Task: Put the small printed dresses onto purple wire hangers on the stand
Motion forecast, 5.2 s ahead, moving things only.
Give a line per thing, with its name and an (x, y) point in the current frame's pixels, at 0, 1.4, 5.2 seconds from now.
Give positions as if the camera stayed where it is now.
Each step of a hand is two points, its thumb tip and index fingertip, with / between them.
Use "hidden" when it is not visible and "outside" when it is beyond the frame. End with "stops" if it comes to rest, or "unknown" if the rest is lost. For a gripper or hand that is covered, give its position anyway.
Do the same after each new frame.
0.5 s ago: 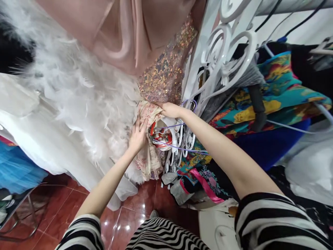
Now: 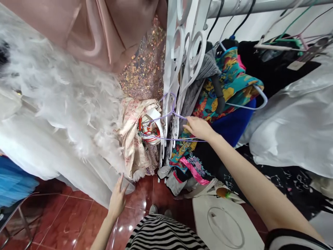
left hand: (120, 195)/(129, 183) (138, 207)/(148, 200) unknown
right hand: (185, 122)/(181, 119) (200, 137)/(190, 125) (198, 187)/(183, 175)

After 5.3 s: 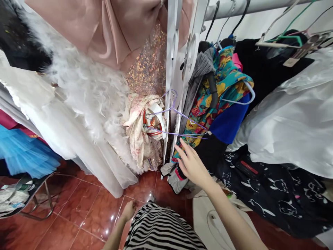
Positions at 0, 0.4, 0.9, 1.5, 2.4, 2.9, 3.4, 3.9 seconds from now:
left hand: (136, 201)/(141, 201) (148, 144)/(156, 139) (136, 129)/(136, 120) (139, 131)/(137, 124) (148, 138)/(152, 132) (147, 138)/(152, 129) (150, 136)/(152, 134) (149, 138)/(154, 129)
right hand: (179, 157)/(170, 143) (167, 137)/(166, 126) (169, 132)/(170, 137) (166, 136)/(167, 130) (173, 136)/(167, 134) (172, 137)/(164, 134) (178, 135)/(178, 135) (180, 138)/(179, 131)

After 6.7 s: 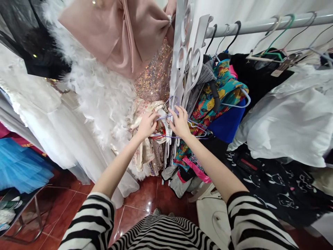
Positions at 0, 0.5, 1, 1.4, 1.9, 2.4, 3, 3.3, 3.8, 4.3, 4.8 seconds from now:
cream floral printed dress: (140, 132) (140, 132) (145, 130) (143, 128) (144, 118) (145, 123) (149, 116) (147, 107) (154, 122) (151, 137) (153, 166)
left hand: (153, 122)/(160, 118) (153, 109)/(155, 107) (151, 109)/(153, 108) (155, 105)/(153, 106) (145, 91)/(146, 95) (151, 96)/(148, 101) (146, 92)/(143, 96) (128, 79)/(126, 93) (142, 131)/(138, 135) (145, 162)/(141, 166) (135, 154)/(133, 161)
right hand: (168, 121)/(165, 111) (163, 118)/(163, 111) (164, 121)/(164, 114) (164, 120)/(165, 115) (165, 121)/(165, 115) (165, 122)/(165, 114) (166, 124)/(165, 114) (165, 124)/(165, 115) (166, 126)/(165, 114) (151, 133)/(145, 131) (166, 143)/(164, 141)

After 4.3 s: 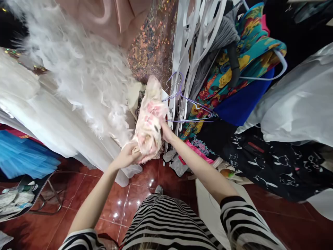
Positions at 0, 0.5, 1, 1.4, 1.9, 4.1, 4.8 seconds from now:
cream floral printed dress: (150, 124) (154, 154) (163, 149) (163, 156) (178, 149) (201, 157) (183, 151)
left hand: (144, 151)/(140, 156) (133, 143)/(131, 150) (150, 143)/(151, 148) (162, 155)/(164, 158) (167, 151)/(168, 145) (190, 139)/(189, 144) (181, 130)/(183, 131)
right hand: (149, 118)/(143, 116) (167, 129)/(165, 126) (177, 143)/(183, 147) (159, 142)/(161, 140) (189, 129)/(185, 133) (214, 133)/(206, 132) (209, 138)/(198, 132)

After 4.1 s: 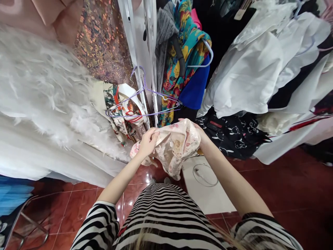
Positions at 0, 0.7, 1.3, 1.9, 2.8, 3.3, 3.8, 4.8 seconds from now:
cream floral printed dress: (173, 144) (158, 143) (167, 135) (175, 134) (167, 132) (163, 132) (161, 129) (159, 131)
left hand: (159, 131)/(160, 136) (151, 124)/(153, 125) (161, 106)/(161, 111) (160, 94)/(161, 98) (156, 98)/(157, 102) (157, 97)/(160, 99) (156, 97)/(159, 100) (145, 105)/(152, 104)
right hand: (179, 121)/(174, 121) (176, 127)/(167, 123) (179, 102)/(175, 104) (188, 101)/(183, 102) (168, 100)/(163, 99) (161, 98)/(156, 88) (161, 103)/(161, 105) (151, 101)/(153, 109)

